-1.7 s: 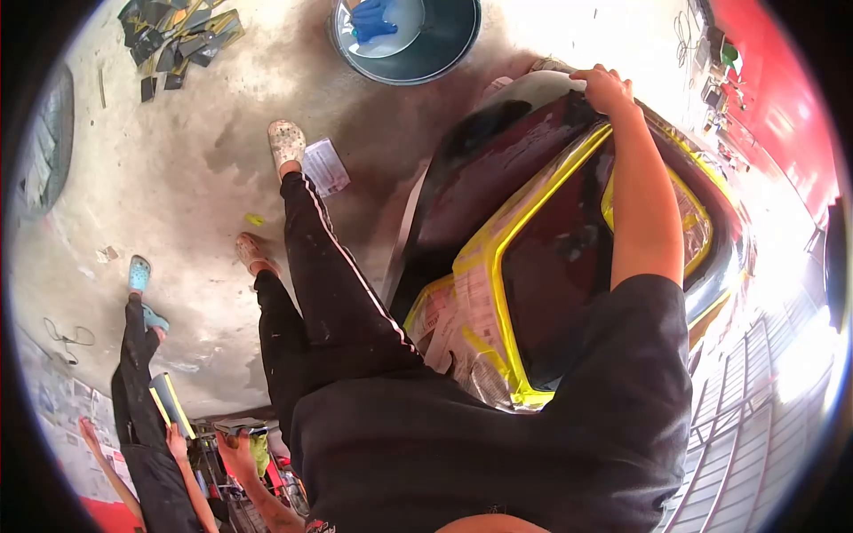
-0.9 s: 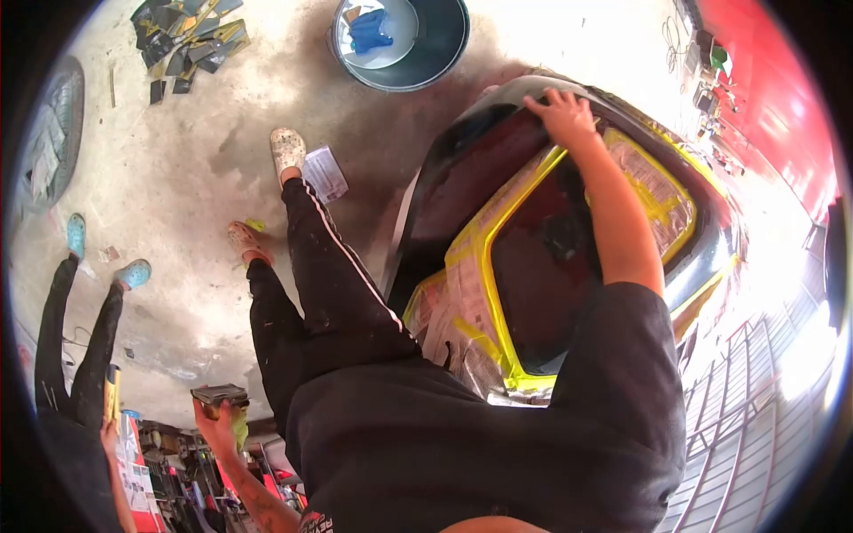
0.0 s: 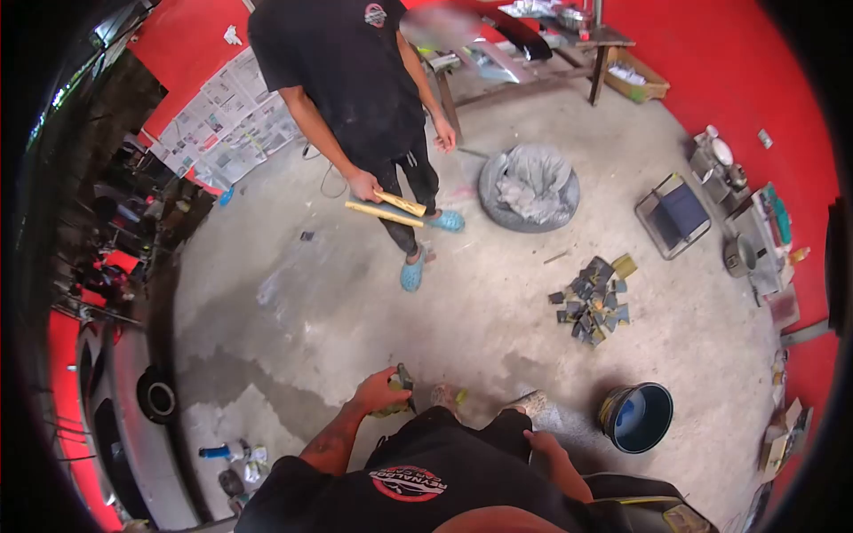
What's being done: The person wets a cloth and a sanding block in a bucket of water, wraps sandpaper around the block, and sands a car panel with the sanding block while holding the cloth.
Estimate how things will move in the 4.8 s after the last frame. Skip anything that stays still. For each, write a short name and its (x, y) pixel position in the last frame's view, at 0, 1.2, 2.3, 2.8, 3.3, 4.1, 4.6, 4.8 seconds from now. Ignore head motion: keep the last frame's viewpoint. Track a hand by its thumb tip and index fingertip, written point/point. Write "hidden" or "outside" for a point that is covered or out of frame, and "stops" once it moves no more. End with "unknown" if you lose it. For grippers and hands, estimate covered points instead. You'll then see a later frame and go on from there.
yellow-green cloth: (392, 404) (286, 381) (209, 362) (212, 440) (203, 459) (256, 495) (280, 508) (244, 511)
dark gray sanding block with sandpaper: (404, 378) (270, 354) (210, 349) (203, 434) (193, 460) (218, 433) (231, 466) (231, 493)
left hand: (411, 394)/(401, 373) (270, 357)/(274, 352) (201, 353)/(201, 351) (196, 435)/(209, 441) (191, 460)/(203, 465) (303, 502)/(309, 503) (278, 510)/(285, 512) (241, 513)/(246, 514)
right hand: (520, 431)/(529, 434) (270, 358)/(270, 350) (209, 344)/(211, 345) (203, 432)/(205, 436) (190, 459)/(195, 464) (219, 436)/(221, 430) (229, 470)/(234, 466) (228, 496)/(235, 494)

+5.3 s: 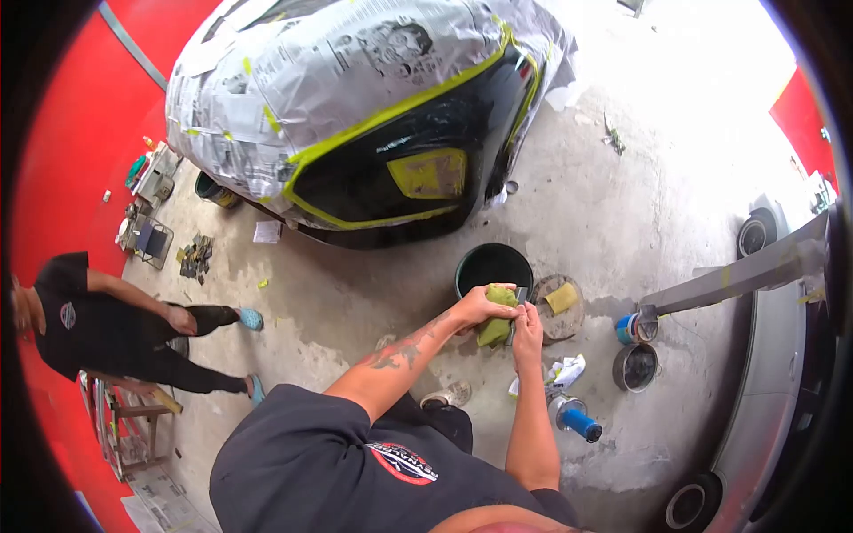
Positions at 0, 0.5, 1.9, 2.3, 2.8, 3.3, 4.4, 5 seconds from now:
yellow-green cloth: (497, 316) (359, 294) (509, 42) (470, 113) (407, 137) stops
dark gray sanding block with sandpaper: (520, 309) (529, 394) (509, 367) (530, 150) (507, 75) (518, 57) (518, 53) (521, 72)
left hand: (514, 311)/(514, 288) (374, 286)/(369, 269) (529, 74)/(533, 66) (459, 132)/(485, 114) (399, 167)/(425, 143) stops
right hand: (519, 306)/(513, 300) (518, 393)/(533, 386) (518, 353)/(524, 355) (521, 154)/(538, 146) (491, 85)/(501, 73) (506, 62)/(515, 57) (512, 51)/(521, 52) (511, 75)/(520, 70)

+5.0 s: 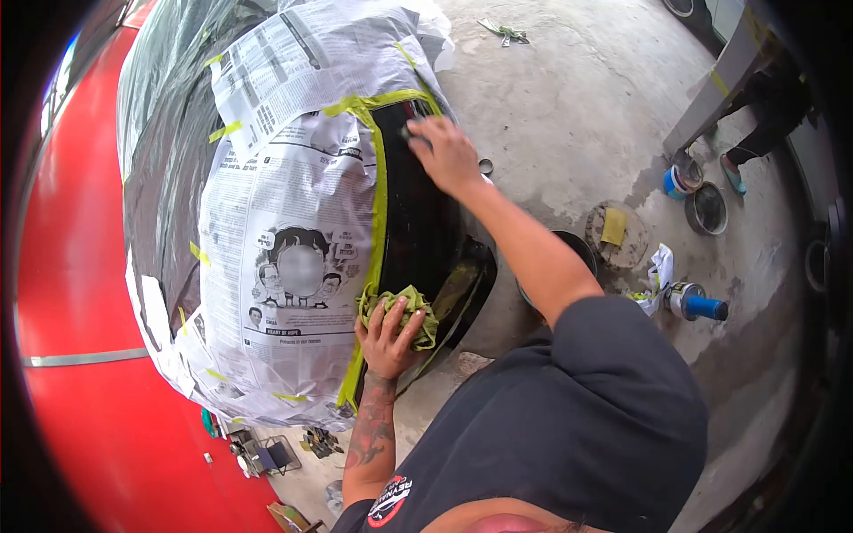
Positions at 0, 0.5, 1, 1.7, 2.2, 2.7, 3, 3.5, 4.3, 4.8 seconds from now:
yellow-green cloth: (401, 314) (401, 315) (400, 314) (399, 315) (399, 314) (399, 315) (395, 314) (392, 335) stops
dark gray sanding block with sandpaper: (416, 131) (423, 108) (404, 110) (396, 114) (396, 115) (406, 148) (406, 262) (392, 282) (406, 215) (404, 146)
left hand: (423, 339)/(423, 311) (420, 338)/(421, 311) (420, 338)/(422, 310) (420, 338)/(423, 311) (419, 337)/(422, 313) (418, 340)/(423, 311) (418, 343)/(420, 313) (413, 357)/(411, 334) stops
right hand: (412, 146)/(413, 128) (417, 122)/(422, 107) (398, 114)/(408, 102) (385, 127)/(387, 116) (393, 137)/(390, 120) (403, 177)/(397, 163) (408, 274)/(395, 262) (399, 296)/(388, 285) (406, 231)/(396, 213) (397, 156)/(395, 137)

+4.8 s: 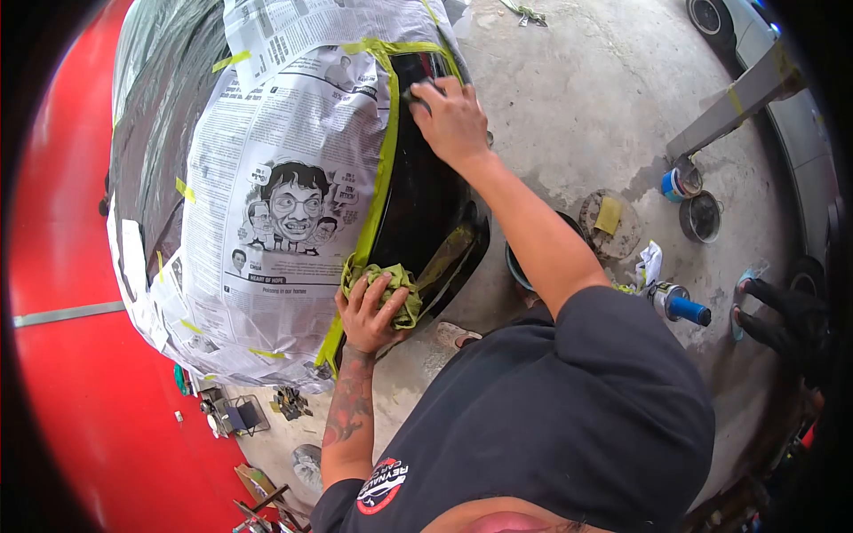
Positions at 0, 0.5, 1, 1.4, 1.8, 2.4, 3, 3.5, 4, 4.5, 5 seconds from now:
yellow-green cloth: (384, 290) (383, 291) (384, 292) (382, 291) (382, 292) (381, 292) (383, 291) (383, 292) (382, 290) (401, 258) (440, 138)
dark gray sanding block with sandpaper: (421, 95) (424, 58) (432, 53) (449, 172) (441, 93) (429, 54) (414, 72) (439, 101) (449, 130) (463, 133) (472, 162)
left hand: (403, 316)/(405, 292) (403, 314)/(405, 291) (402, 318)/(405, 292) (400, 318)/(404, 293) (399, 317)/(404, 292) (405, 315)/(402, 290) (406, 315)/(404, 290) (401, 313)/(404, 290) (400, 315)/(405, 288) (413, 283)/(424, 255) (444, 159)/(457, 130)
right hand: (412, 104)/(413, 85) (409, 65)/(417, 53) (421, 60)/(431, 50) (447, 186)/(446, 163) (435, 99)/(440, 83) (412, 62)/(420, 50) (410, 95)/(409, 77) (428, 134)/(429, 113) (441, 154)/(453, 129) (457, 156)/(468, 137) (468, 184)/(474, 163)

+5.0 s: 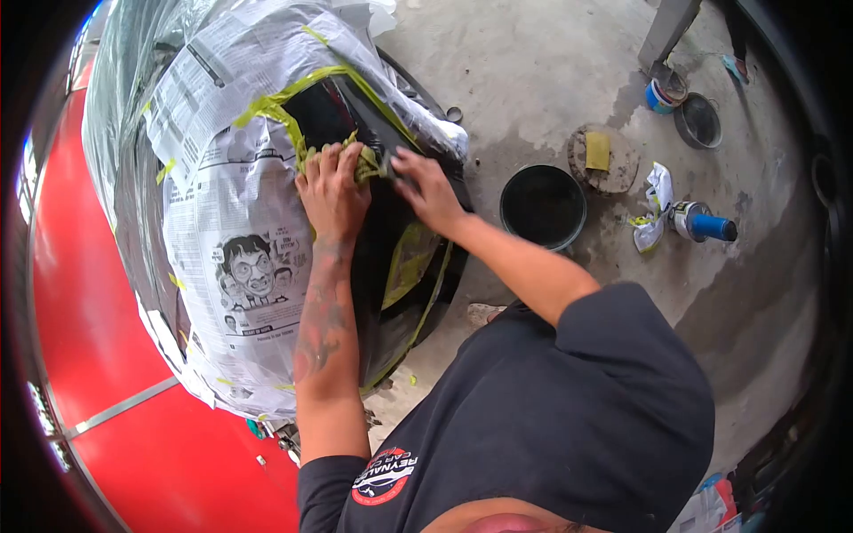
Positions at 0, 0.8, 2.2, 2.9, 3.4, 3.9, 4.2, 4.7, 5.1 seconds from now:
yellow-green cloth: (346, 161) (351, 248) (353, 249) (355, 249) (354, 249) (364, 253) stops
dark gray sanding block with sandpaper: (395, 165) (362, 137) (340, 103) (327, 115) (316, 125) (319, 121) (297, 100) (318, 93) (327, 82)
left hand: (360, 177)/(357, 148) (378, 265)/(369, 236) (382, 265)/(370, 236) (385, 268)/(370, 237) (385, 269)/(371, 237) (389, 273)/(384, 242) stops
right hand: (399, 187)/(397, 164) (371, 159)/(370, 136) (342, 117)/(340, 96) (334, 137)/(324, 116) (323, 150)/(312, 129) (316, 137)/(311, 119) (300, 106)/(304, 90) (317, 110)/(319, 92) (325, 97)/(324, 81)

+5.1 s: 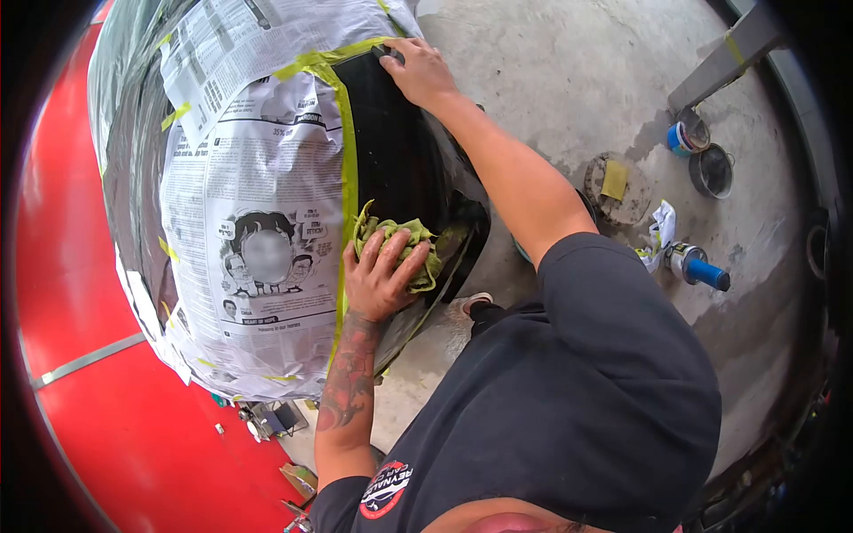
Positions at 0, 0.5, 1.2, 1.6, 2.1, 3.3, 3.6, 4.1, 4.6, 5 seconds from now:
yellow-green cloth: (397, 251) (395, 251) (395, 250) (396, 251) (396, 252) (371, 346) (370, 346) (370, 344) (371, 345) (378, 332)
dark gray sanding block with sandpaper: (388, 53) (366, 63) (400, 70) (445, 199) (435, 195) (383, 198) (373, 206) (370, 206) (369, 181) (371, 189)
left hand: (417, 277)/(424, 246) (414, 277)/(425, 244) (419, 273)/(425, 245) (412, 275)/(425, 245) (414, 269)/(426, 241) (393, 355)/(385, 338) (395, 356)/(385, 339) (398, 355)/(386, 336) (395, 356)/(385, 335) (404, 344)/(397, 320)
right hand: (383, 69)/(384, 52) (363, 77)/(367, 57) (396, 87)/(395, 63) (439, 210)/(436, 184) (432, 209)/(436, 185) (387, 227)/(381, 207) (382, 223)/(373, 204) (376, 228)/(370, 211) (374, 204)/(371, 186) (374, 206)/(367, 188)

